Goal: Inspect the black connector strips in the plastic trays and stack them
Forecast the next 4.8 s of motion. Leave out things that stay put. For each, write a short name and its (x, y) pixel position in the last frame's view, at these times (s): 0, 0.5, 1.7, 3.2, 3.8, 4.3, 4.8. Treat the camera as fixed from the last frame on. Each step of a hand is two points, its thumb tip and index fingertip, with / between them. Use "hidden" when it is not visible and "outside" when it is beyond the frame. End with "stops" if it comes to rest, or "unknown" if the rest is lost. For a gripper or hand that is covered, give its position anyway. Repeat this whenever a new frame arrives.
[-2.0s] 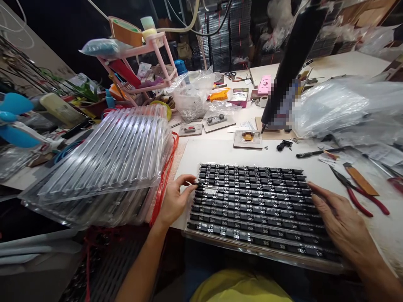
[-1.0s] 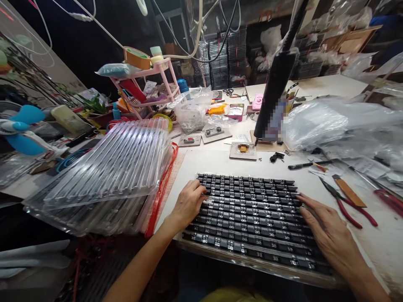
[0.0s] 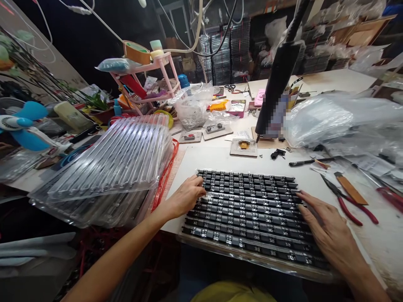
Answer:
plastic tray of black connector strips: (248, 216) (248, 216) (250, 217) (247, 217) (247, 217) (247, 212) (248, 208)
left hand: (200, 192)/(204, 200) (198, 200)/(205, 204) (200, 191)/(200, 195) (193, 194)/(201, 193) (188, 193)/(197, 189) (190, 185)/(192, 176) (179, 186)/(183, 174)

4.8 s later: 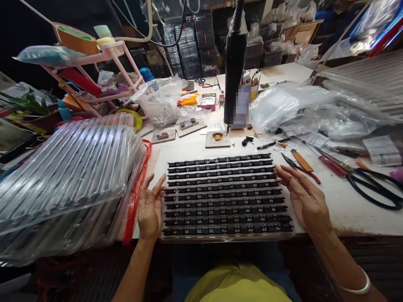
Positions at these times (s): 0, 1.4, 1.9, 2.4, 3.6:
right hand: (291, 180)/(282, 167) (280, 179)/(274, 169) (282, 181)/(275, 170) (281, 209)/(281, 191) (272, 227)/(276, 197)

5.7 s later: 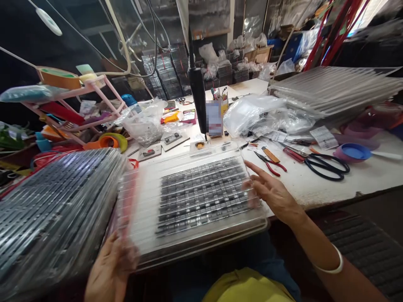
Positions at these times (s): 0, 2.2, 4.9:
plastic tray of black connector strips: (203, 195) (316, 253) hidden
clear ribbed plastic tray lid: (189, 203) (361, 260) hidden
plastic tray of black connector strips: (57, 206) hidden (31, 225)
left hand: (127, 232)/(127, 222) (313, 258)/(290, 231) outside
right hand: (255, 180)/(245, 164) (392, 247)/(377, 239) (89, 169)/(90, 160)

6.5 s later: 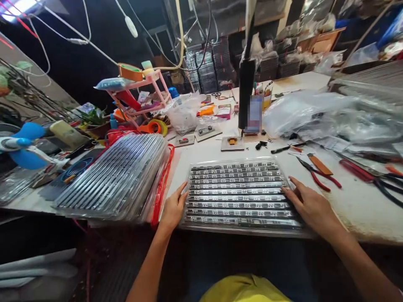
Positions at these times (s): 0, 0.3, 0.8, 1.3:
left hand: (186, 190)/(185, 180) (185, 189)/(187, 182) (193, 173)/(197, 171) (210, 167)/(210, 168)

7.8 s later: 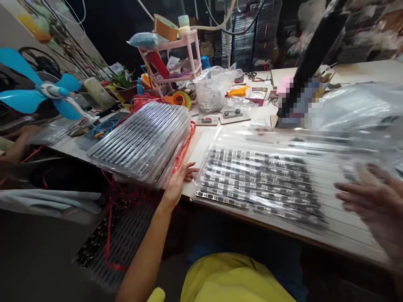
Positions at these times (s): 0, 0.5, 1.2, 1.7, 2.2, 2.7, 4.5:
plastic tray of black connector strips: (255, 182) (255, 182) (247, 177) (259, 212) (267, 203) (262, 178) (268, 185)
clear ribbed plastic tray lid: (283, 176) (256, 180) (248, 176) (260, 211) (267, 205) (261, 180) (149, 128)
left hand: (186, 164)/(195, 163) (200, 173)/(201, 165) (211, 173)/(208, 158) (197, 203)/(207, 190) (198, 184)/(202, 171) (212, 143)/(209, 154) (166, 149)/(152, 132)
right hand: (370, 184)/(363, 167) (318, 173)/(321, 164) (311, 179)/(296, 170) (347, 225)/(327, 195) (363, 218)/(338, 197) (325, 159)/(325, 179) (358, 209)/(349, 194)

